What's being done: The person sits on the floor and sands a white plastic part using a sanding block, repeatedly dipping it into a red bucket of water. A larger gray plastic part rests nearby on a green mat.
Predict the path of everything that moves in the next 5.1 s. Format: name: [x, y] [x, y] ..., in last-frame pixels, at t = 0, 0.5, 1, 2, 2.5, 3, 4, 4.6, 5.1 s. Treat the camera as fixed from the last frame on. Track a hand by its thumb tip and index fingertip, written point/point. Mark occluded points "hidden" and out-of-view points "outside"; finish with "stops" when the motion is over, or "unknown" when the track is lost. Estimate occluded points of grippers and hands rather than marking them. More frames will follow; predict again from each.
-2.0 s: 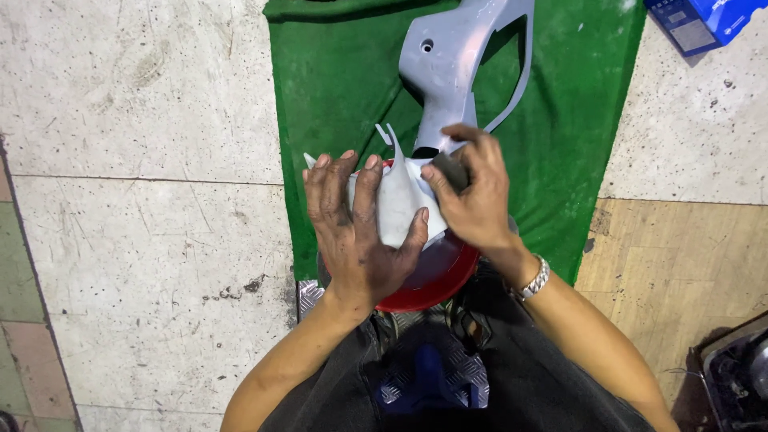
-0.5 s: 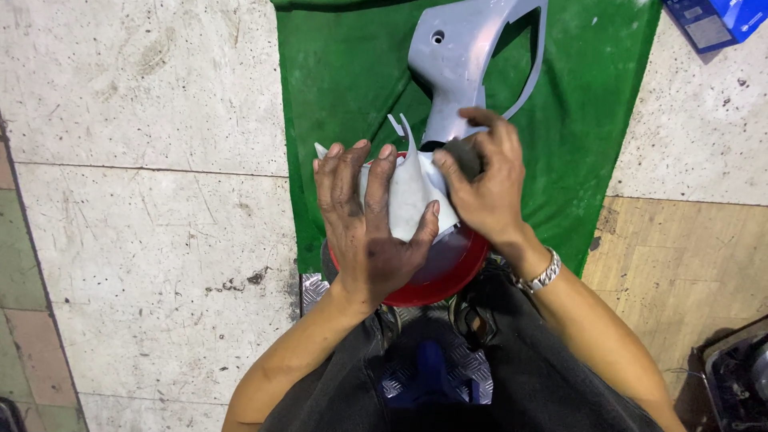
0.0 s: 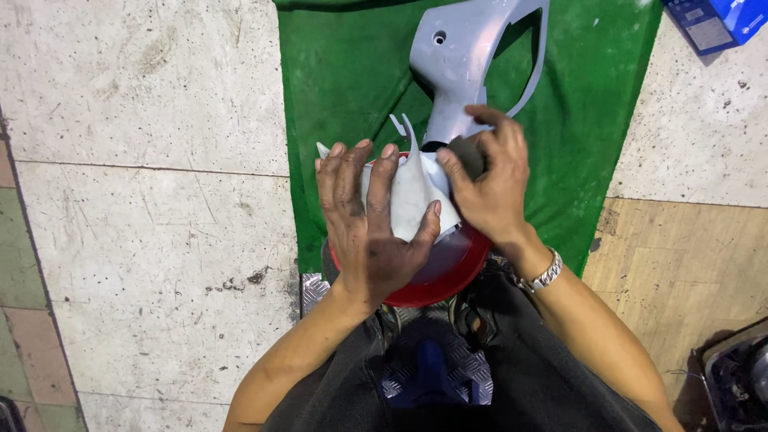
dark gray sanding block: [467, 156] [467, 154] [469, 151] [464, 140] [464, 142] [461, 145] [462, 147] [459, 236] [466, 214]
right hand: [440, 150]/[470, 161] [440, 148]/[466, 157] [443, 144]/[471, 154] [440, 138]/[464, 145] [440, 140]/[464, 149] [437, 144]/[463, 153] [433, 144]/[462, 151] [484, 247]/[485, 238] [426, 249]/[413, 248]

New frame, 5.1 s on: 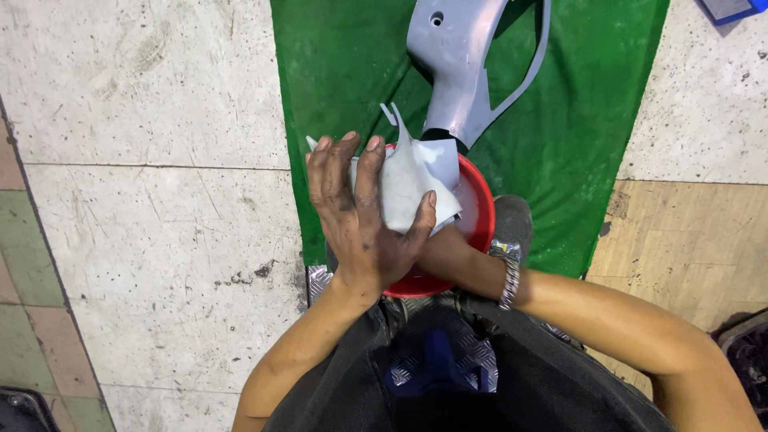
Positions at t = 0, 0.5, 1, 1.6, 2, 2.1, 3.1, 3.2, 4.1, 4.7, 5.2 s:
dark gray sanding block: [467, 203] [475, 165] [460, 140] [457, 134] [464, 130] [458, 137] [467, 134] [463, 146] [462, 144] [461, 138] [463, 144]
right hand: [430, 239]/[416, 238] [448, 175]/[456, 166] [436, 137]/[458, 139] [435, 128]/[463, 144] [436, 129]/[468, 147] [435, 131]/[466, 149] [443, 130]/[474, 148] [440, 140]/[470, 156] stops

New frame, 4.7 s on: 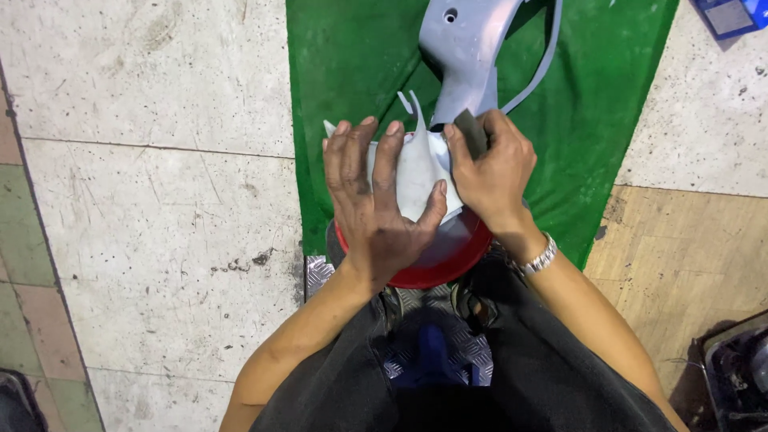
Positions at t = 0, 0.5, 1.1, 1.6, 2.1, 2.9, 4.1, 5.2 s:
dark gray sanding block: [470, 132] [473, 138] [475, 122] [476, 136] [473, 131] [489, 106] [440, 250] [480, 172]
right hand: [450, 124]/[480, 146] [450, 130]/[479, 149] [456, 115]/[482, 134] [455, 128]/[482, 147] [454, 125]/[478, 141] [464, 100]/[488, 117] [443, 263]/[433, 253] [476, 166]/[481, 137]

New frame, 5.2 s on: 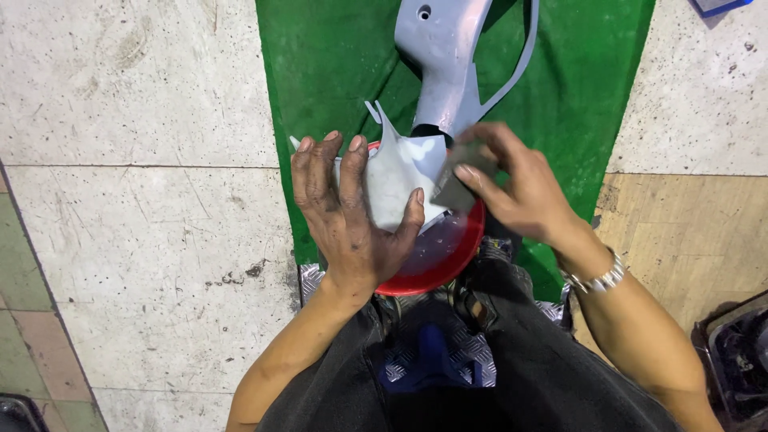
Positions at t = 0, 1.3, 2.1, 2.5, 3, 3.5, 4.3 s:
dark gray sanding block: [462, 178] [440, 139] [437, 132] [441, 147] [439, 145] [437, 135] [433, 135]
left hand: [416, 188]/[357, 146] [415, 188]/[362, 138] [416, 182]/[366, 136] [415, 183]/[367, 139] [413, 183]/[364, 139] [415, 184]/[366, 139] [412, 177]/[360, 130]
right hand: [458, 171]/[461, 141] [426, 177]/[431, 124] [431, 170]/[432, 120] [432, 188]/[435, 139] [429, 186]/[436, 139] [431, 172]/[436, 123] [434, 164]/[431, 118]

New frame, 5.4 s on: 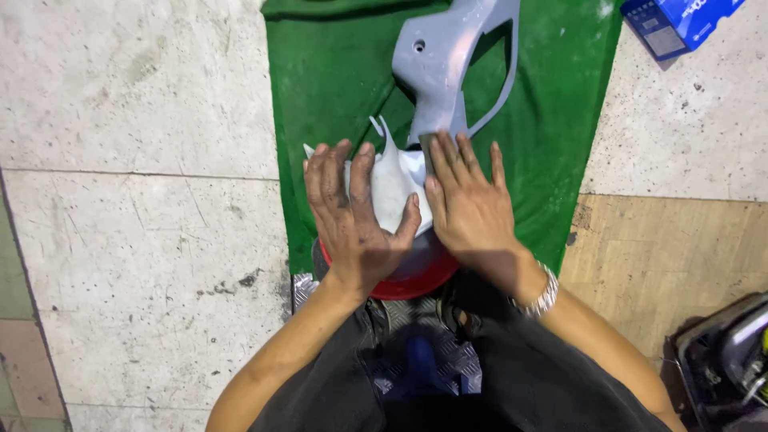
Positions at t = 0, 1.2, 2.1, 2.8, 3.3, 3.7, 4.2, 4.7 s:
dark gray sanding block: [430, 155] [423, 159] [425, 159] [425, 144] [454, 141] [439, 150] [441, 155] [443, 147]
right hand: [426, 183]/[430, 143] [428, 190]/[427, 149] [426, 183]/[429, 140] [426, 155]/[419, 134] [448, 146]/[454, 112] [428, 156]/[443, 138] [424, 156]/[438, 150] [428, 145]/[439, 146]

